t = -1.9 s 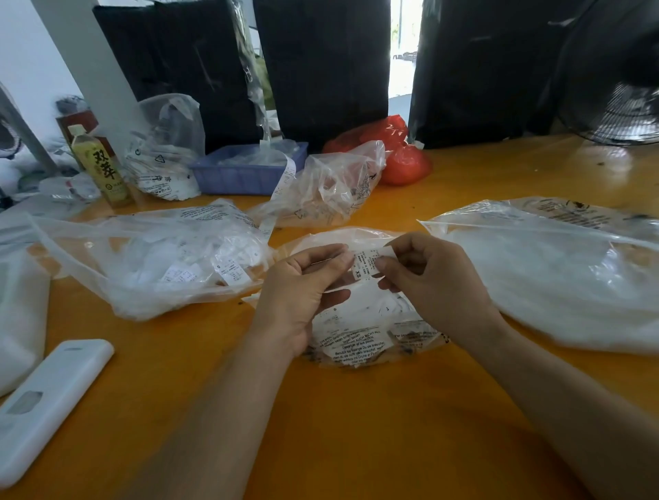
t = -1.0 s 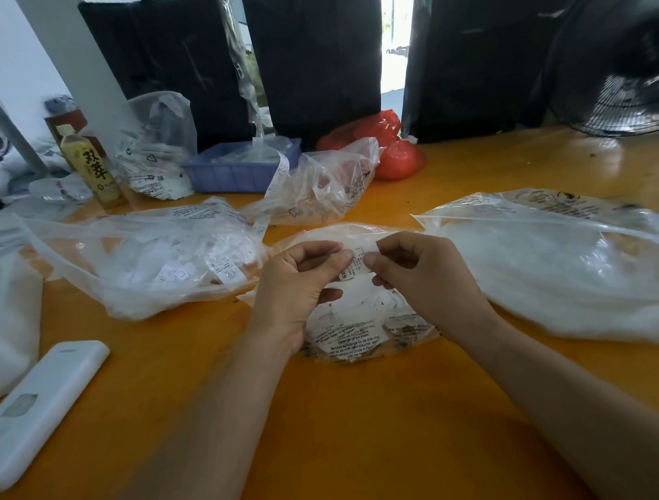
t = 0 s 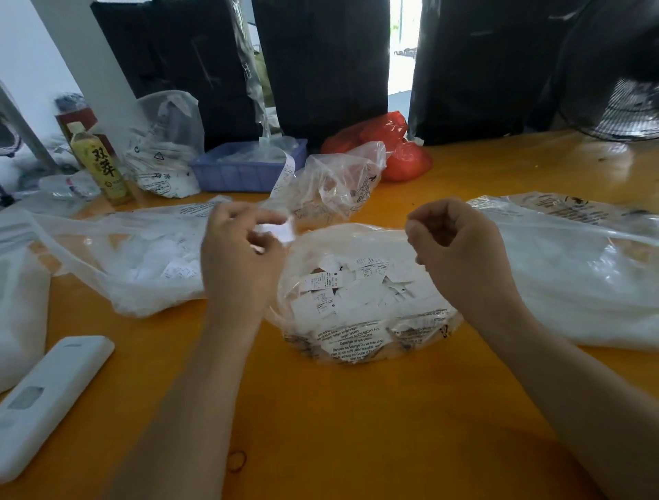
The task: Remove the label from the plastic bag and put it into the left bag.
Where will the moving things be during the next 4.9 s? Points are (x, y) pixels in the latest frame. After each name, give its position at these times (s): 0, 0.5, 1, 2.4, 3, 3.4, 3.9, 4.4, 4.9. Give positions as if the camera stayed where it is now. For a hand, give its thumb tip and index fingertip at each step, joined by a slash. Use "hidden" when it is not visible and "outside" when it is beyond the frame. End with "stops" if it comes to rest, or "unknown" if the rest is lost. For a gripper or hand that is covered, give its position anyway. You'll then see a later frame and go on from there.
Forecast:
white printed label: (274, 230) hidden hidden (220, 277) stops
white printed label: hidden hidden hidden hidden hidden hidden (388, 234) (406, 230) (392, 233)
small clear pouch: hidden hidden hidden (363, 260) (356, 262) (346, 249) (342, 258) (348, 262) (352, 264)
left hand: (269, 235)/(285, 214) (207, 270)/(190, 274) (282, 234)/(283, 238) (357, 249)/(360, 244) (341, 249)/(336, 245) (329, 245)/(325, 237) (336, 248)/(337, 247) (347, 249)/(349, 246) (351, 247)/(356, 246)
right hand: (411, 219)/(411, 219) (544, 256)/(529, 261) (505, 233)/(518, 233) (372, 252)/(376, 258) (372, 255)/(378, 253) (380, 253)/(383, 256) (396, 238)/(407, 222) (396, 230)/(401, 236) (394, 231)/(399, 220)

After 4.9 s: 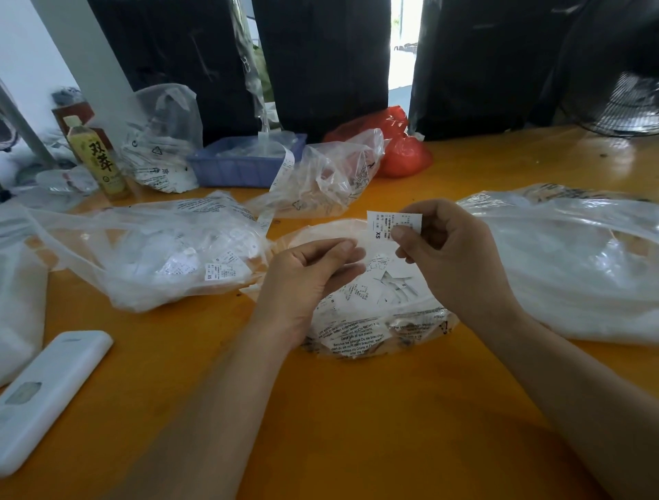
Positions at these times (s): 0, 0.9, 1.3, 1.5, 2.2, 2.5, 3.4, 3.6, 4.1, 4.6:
white printed label: (393, 226) (363, 256) (359, 259) (340, 239) (223, 255) (181, 261) stops
small clear pouch: (352, 258) (354, 264) (355, 262) (338, 241) hidden hidden hidden hidden hidden hidden
small clear pouch: hidden hidden hidden hidden hidden hidden (329, 228) (327, 235) (336, 247) (347, 252)
left hand: (352, 240)/(356, 240) (353, 244)/(355, 238) (360, 251)/(358, 235) (335, 244)/(335, 221) (219, 244)/(215, 257) (288, 220)/(294, 230) (343, 225)/(340, 227) (333, 231)/(322, 230) (336, 237)/(335, 228) (343, 235)/(351, 234)
right hand: (395, 225)/(400, 213) (385, 238)/(382, 235) (383, 244)/(383, 237) (399, 230)/(401, 225) (536, 255)/(527, 255) (532, 230)/(526, 253) (379, 249)/(381, 257) (368, 279)/(368, 267) (378, 262)/(393, 271) (417, 221)/(417, 222)

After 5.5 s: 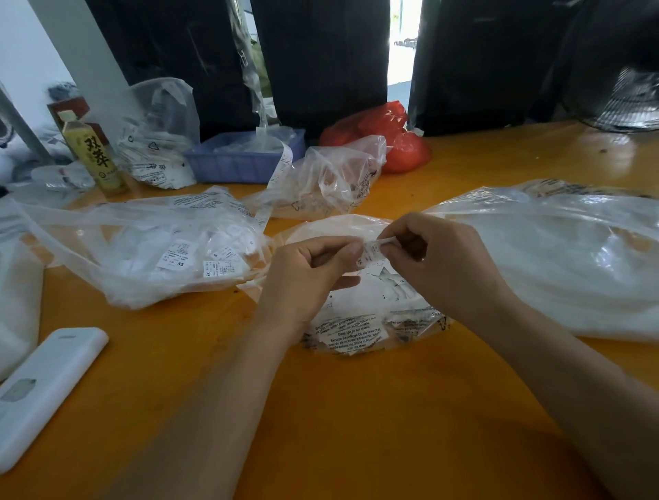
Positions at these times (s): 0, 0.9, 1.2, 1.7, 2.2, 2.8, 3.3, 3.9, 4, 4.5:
white printed label: (373, 250) (291, 223) hidden hidden hidden (174, 262) stops
small clear pouch: (358, 260) (288, 225) hidden hidden hidden hidden hidden hidden hidden hidden
small clear pouch: hidden hidden hidden hidden hidden hidden (405, 228) (371, 251) (367, 254) (358, 272)
left hand: (358, 242)/(361, 236) (289, 228)/(298, 198) (200, 249)/(206, 246) (206, 251)/(191, 255) (253, 213)/(253, 220) (350, 252)/(362, 260) (354, 237)/(360, 242) (351, 251)/(357, 250) (346, 250)/(351, 249) (354, 250)/(354, 252)
right hand: (386, 240)/(381, 237) (415, 211)/(417, 217) (545, 229)/(526, 236) (532, 254)/(533, 252) (528, 248)/(525, 254) (524, 241)/(519, 251) (398, 215)/(413, 223) (387, 224)/(394, 221) (382, 229)/(380, 233) (370, 256)/(372, 258)

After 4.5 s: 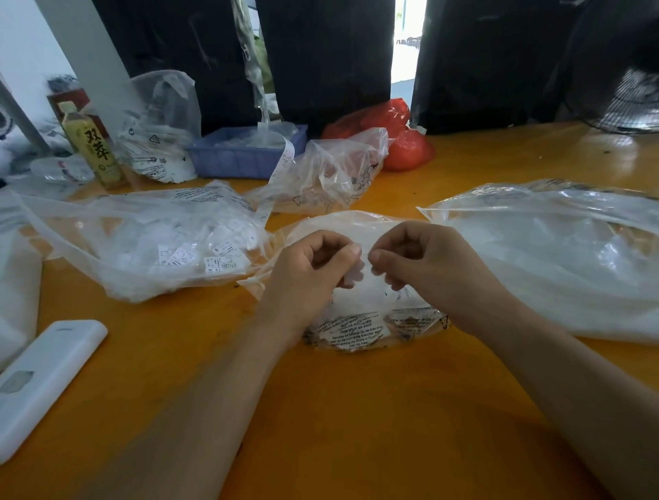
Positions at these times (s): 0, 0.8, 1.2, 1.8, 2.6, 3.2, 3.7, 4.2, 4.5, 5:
white printed label: hidden hidden (379, 247) (392, 227) (396, 219) (384, 234) (376, 242) (380, 254) (382, 254) (384, 235)
small clear pouch: (360, 268) (341, 266) (341, 257) (345, 260) (361, 266) stops
left hand: (357, 246)/(357, 248) (348, 237)/(349, 234) (338, 231)/(346, 227) (345, 238)/(352, 229) (360, 250)/(359, 251) (367, 260)/(368, 250) (356, 250)/(354, 243) (356, 254)/(350, 240) (359, 258)/(352, 241) (364, 263)/(358, 243)
right hand: (373, 252)/(375, 254) (379, 270)/(389, 276) (402, 231)/(394, 233) (403, 226)/(407, 202) (398, 212)/(405, 227) (383, 234)/(389, 227) (387, 236)/(381, 238) (389, 251)/(388, 259) (389, 249)/(388, 257) (392, 229)/(388, 229)

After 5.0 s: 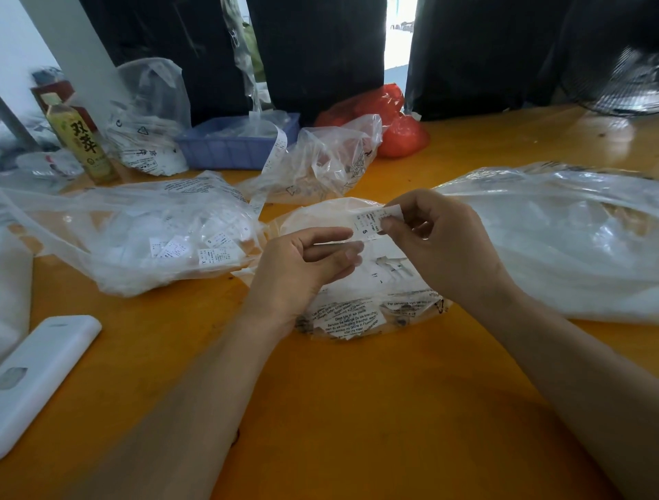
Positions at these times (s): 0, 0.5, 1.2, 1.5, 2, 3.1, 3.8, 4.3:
white printed label: (378, 222) (370, 229) (364, 238) (366, 243) (343, 259) hidden (190, 246) (190, 246)
small clear pouch: (356, 257) (352, 253) (351, 256) (353, 258) (341, 262) hidden hidden hidden
left hand: (358, 251)/(351, 231) (353, 243)/(348, 228) (350, 243)/(346, 226) (353, 244)/(350, 226) (349, 237)/(346, 225) (197, 233)/(185, 245) (310, 220)/(316, 232) (330, 220)/(345, 224)
right hand: (386, 216)/(382, 216) (384, 223)/(379, 220) (373, 228)/(370, 225) (370, 233)/(376, 219) (357, 246)/(358, 235) (545, 225)/(528, 221) (542, 233)/(535, 242) (446, 172)/(440, 159)

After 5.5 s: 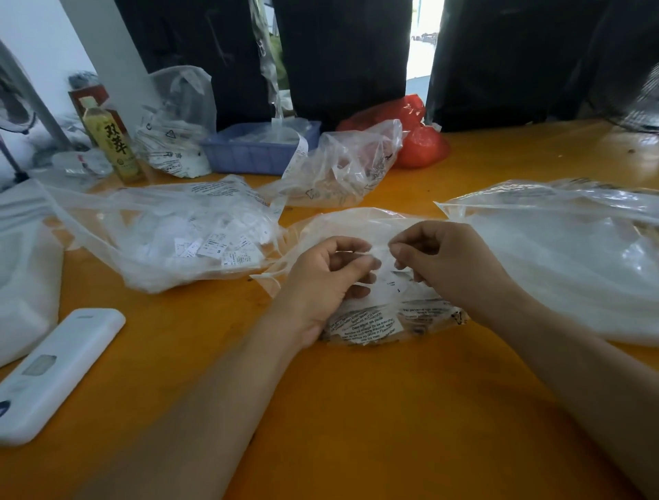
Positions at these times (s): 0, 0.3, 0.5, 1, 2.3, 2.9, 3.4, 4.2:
white printed label: hidden hidden hidden hidden (414, 239) (400, 256) (373, 267) (257, 227)
small clear pouch: (381, 263) (369, 262) (374, 260) (367, 259) (376, 263) (374, 271) (371, 272) (256, 229)
left hand: (371, 257)/(369, 248) (372, 253)/(366, 249) (368, 253)/(362, 244) (360, 246)/(363, 244) (370, 250)/(376, 244) (379, 256)/(377, 247) (376, 249)/(373, 240) (228, 213)/(248, 210)
right hand: (394, 243)/(392, 246) (404, 237)/(395, 243) (426, 276)/(399, 253) (400, 267)/(387, 245) (413, 237)/(407, 235) (400, 254)/(398, 238) (399, 250)/(396, 245) (480, 214)/(479, 223)

